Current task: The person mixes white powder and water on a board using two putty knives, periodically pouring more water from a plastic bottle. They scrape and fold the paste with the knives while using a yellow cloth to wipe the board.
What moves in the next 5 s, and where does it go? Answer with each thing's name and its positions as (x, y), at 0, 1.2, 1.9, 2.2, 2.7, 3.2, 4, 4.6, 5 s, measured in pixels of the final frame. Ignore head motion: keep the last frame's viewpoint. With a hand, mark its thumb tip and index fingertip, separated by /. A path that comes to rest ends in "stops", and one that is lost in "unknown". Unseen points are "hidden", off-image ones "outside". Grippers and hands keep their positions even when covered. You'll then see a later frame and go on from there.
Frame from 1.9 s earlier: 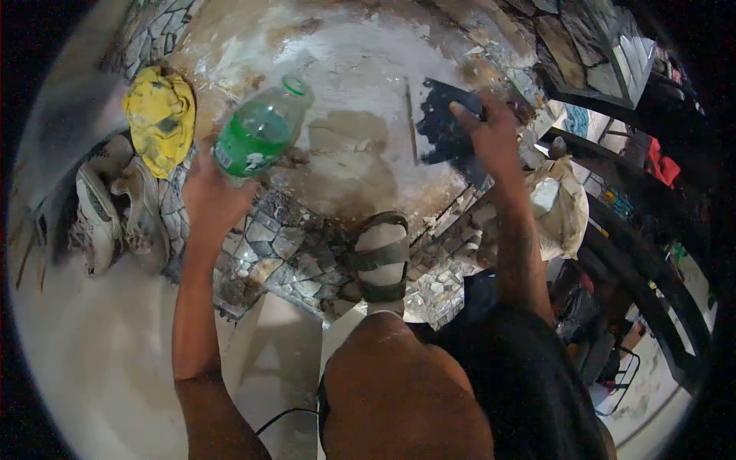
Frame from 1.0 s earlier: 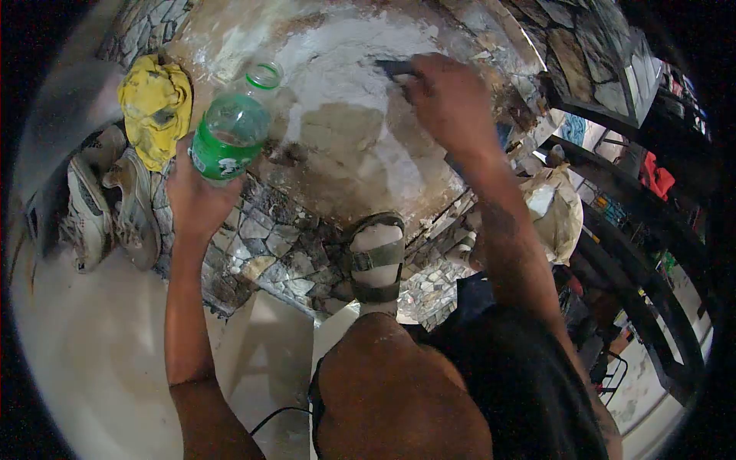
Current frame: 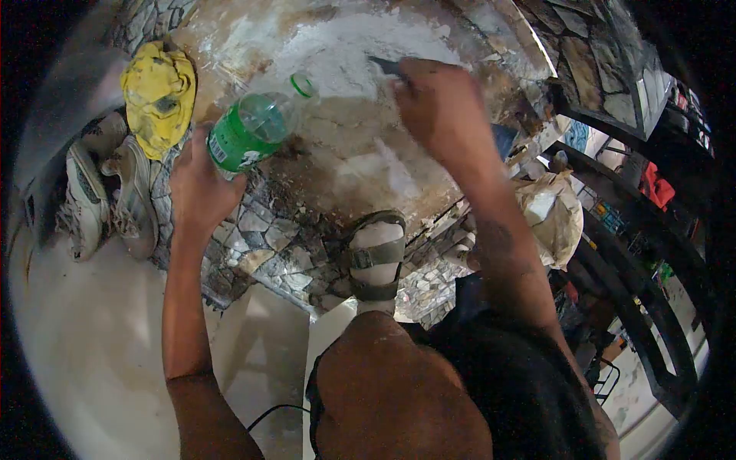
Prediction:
clear plastic bottle with green label: (253, 130) (264, 120) (255, 114) (223, 119) (227, 120) (250, 122) (258, 127) stops
paste-coated blue putty knife: (388, 66) (404, 50) (416, 77) (430, 155) (398, 93) (452, 29) (370, 36) (431, 92) (432, 92)
left hand: (234, 168)/(210, 124) (239, 156)/(223, 120) (233, 154)/(210, 112) (223, 153)/(186, 119) (228, 152)/(191, 118) (235, 156)/(208, 116) (231, 161)/(211, 122) stops
right hand: (395, 84)/(409, 81) (412, 69)/(419, 53) (423, 101)/(433, 96) (443, 150)/(447, 150) (395, 79)/(415, 81) (457, 19)/(461, 2) (394, 45)/(377, 28) (434, 82)/(443, 68) (433, 79)/(445, 75)

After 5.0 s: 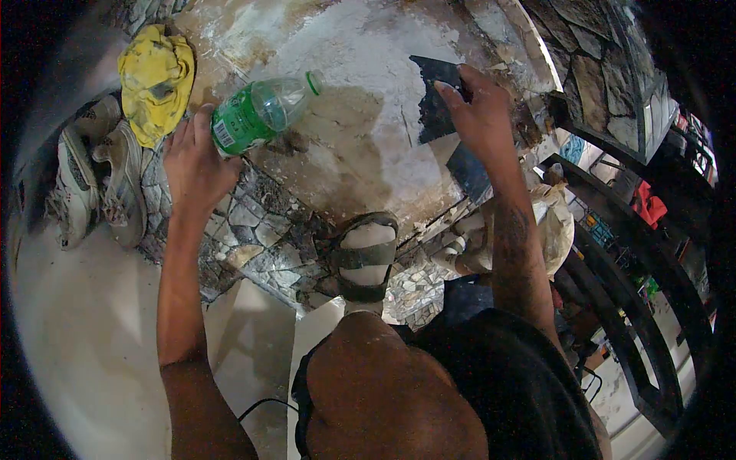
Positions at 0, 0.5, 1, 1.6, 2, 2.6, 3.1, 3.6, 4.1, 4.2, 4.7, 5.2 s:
clear plastic bottle with green label: (258, 115) (260, 114) (265, 112) (265, 110) (194, 120) (96, 176) (114, 230) stops
paste-coated blue putty knife: (438, 98) (431, 98) (430, 96) (429, 96) (435, 74) (479, 74) (494, 77) (428, 117) (348, 174) (345, 163) (331, 106) (369, 95)
left hand: (224, 151)/(210, 107) (222, 150)/(210, 106) (226, 149)/(214, 103) (224, 146)/(212, 103) (209, 137)/(170, 117) (145, 171)/(123, 168) (144, 211)/(133, 209) (200, 218)/(196, 214) (180, 215)/(176, 220) (182, 217)/(177, 222) (186, 214)/(183, 221) (194, 211)/(190, 216)
right hand: (440, 85)/(452, 82) (428, 94)/(439, 76) (429, 93)/(441, 71) (427, 91)/(441, 69) (440, 83)/(440, 58) (483, 90)/(490, 68) (509, 97)/(510, 77) (468, 136)/(468, 119) (335, 220)/(326, 215) (327, 205)/(319, 198) (343, 119)/(342, 107) (384, 114)/(382, 90)

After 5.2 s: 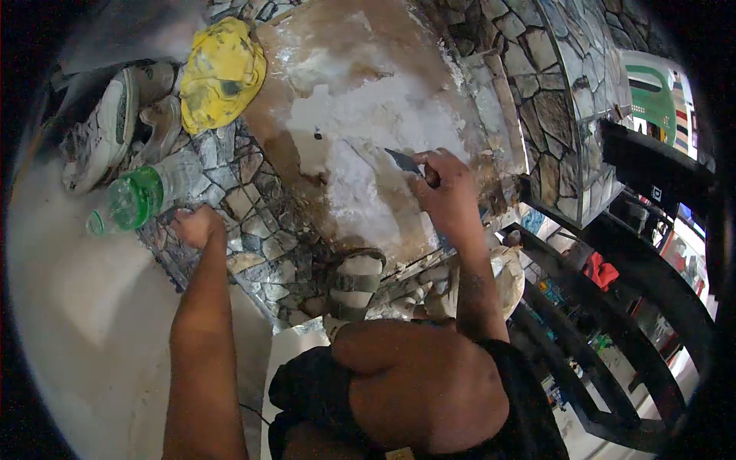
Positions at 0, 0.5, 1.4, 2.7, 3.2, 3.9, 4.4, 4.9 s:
paste-coated blue putty knife: (407, 163) (430, 66) (348, 92) (412, 159) (405, 128) (393, 80) (316, 70) (328, 122)
left hand: (195, 210)/(189, 213) (197, 208)/(182, 211) (196, 209)/(186, 212) (270, 229)/(260, 227) (281, 231)/(272, 223) stops
right hand: (413, 178)/(417, 162) (430, 51)/(428, 41) (353, 93)/(347, 83) (438, 178)/(421, 165) (437, 136)/(412, 123) (399, 77)/(394, 64) (306, 66)/(297, 60) (332, 114)/(318, 115)

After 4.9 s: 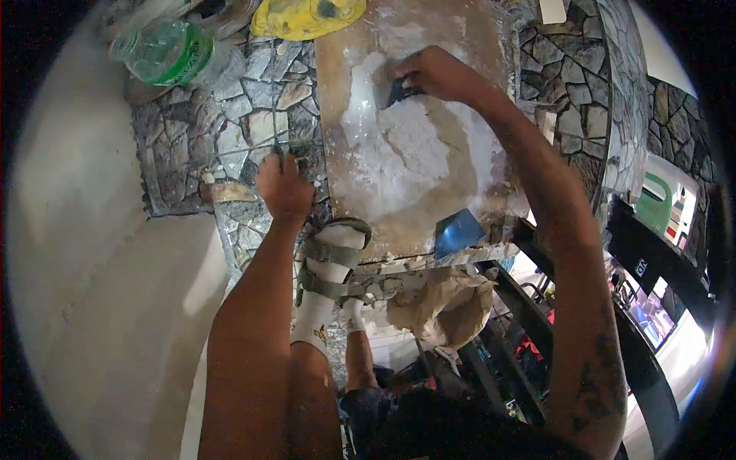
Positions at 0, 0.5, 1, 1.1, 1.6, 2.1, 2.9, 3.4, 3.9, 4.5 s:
paste-coated blue putty knife: (404, 89) (448, 153) (449, 161) (449, 160) (450, 157) (450, 159) (450, 157) (440, 150) (431, 140) (447, 144)
left hand: (295, 174)/(291, 162) (297, 173)/(291, 159) (380, 175)/(386, 158) (384, 167)/(392, 150) (386, 168)/(387, 156) (391, 166)/(397, 150) (387, 163)/(388, 151) (302, 204)/(303, 201) (419, 292)/(420, 284) (375, 220)/(370, 210)
right hand: (411, 84)/(397, 78) (464, 187)/(449, 172) (466, 191)/(453, 179) (466, 189)/(453, 178) (469, 184)/(454, 174) (469, 184)/(454, 174) (470, 182)/(456, 172) (464, 157)/(445, 143) (450, 147)/(443, 139) (471, 151)/(466, 141)

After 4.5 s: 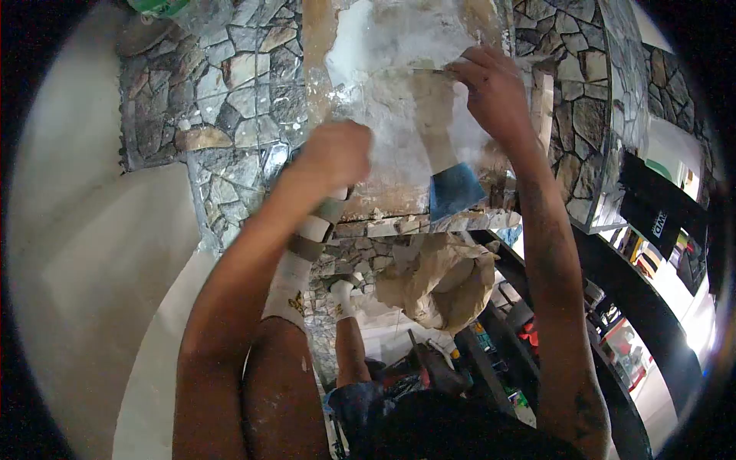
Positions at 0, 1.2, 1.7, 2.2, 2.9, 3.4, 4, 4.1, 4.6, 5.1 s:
paste-coated blue putty knife: (437, 70) (330, 43) (391, 75) (445, 83) (487, 90) (443, 69) (487, 152) (483, 141) (444, 72) (474, 86)
left hand: (358, 158)/(353, 150) (263, 92)/(255, 81) stops
right hand: (464, 77)/(458, 67) (335, 33)/(320, 29) (412, 59)/(410, 62) (471, 97)/(455, 84) (491, 79)/(494, 79) (459, 96)/(457, 84) (497, 151)/(507, 157) (496, 139)/(506, 144) (466, 98)/(457, 84) (492, 115)/(485, 95)

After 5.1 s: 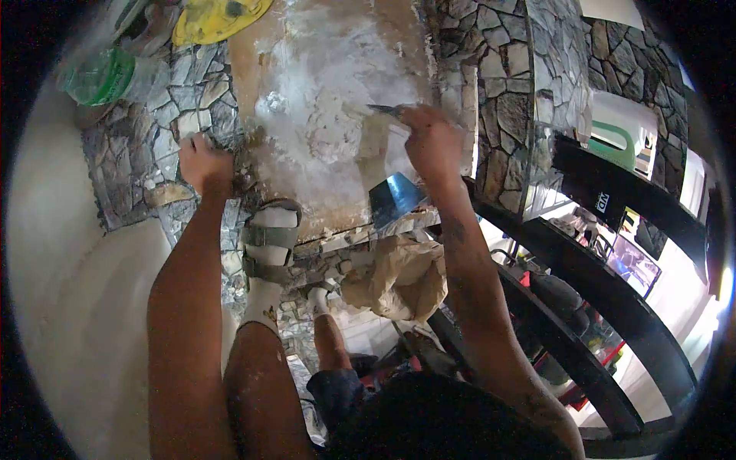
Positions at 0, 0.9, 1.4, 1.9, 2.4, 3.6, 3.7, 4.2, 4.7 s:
paste-coated blue putty knife: (389, 110) (370, 116) (354, 87) (377, 131) (349, 146) (385, 132) (363, 135) (385, 136) (411, 146)
left hand: (212, 148)/(203, 139) (212, 149)/(203, 138) (213, 148)/(202, 134) (212, 149)/(204, 137) (215, 148)/(202, 135) (212, 151)/(203, 140) (217, 151)/(209, 142) (182, 125)/(163, 120) (131, 96)/(129, 96)
right hand: (408, 135)/(400, 117) (391, 123)/(383, 112) (372, 95)/(361, 82) (397, 144)/(374, 123) (367, 158)/(352, 143) (385, 145)/(384, 143) (361, 148)/(361, 145) (366, 149)/(366, 144) (414, 148)/(422, 137)

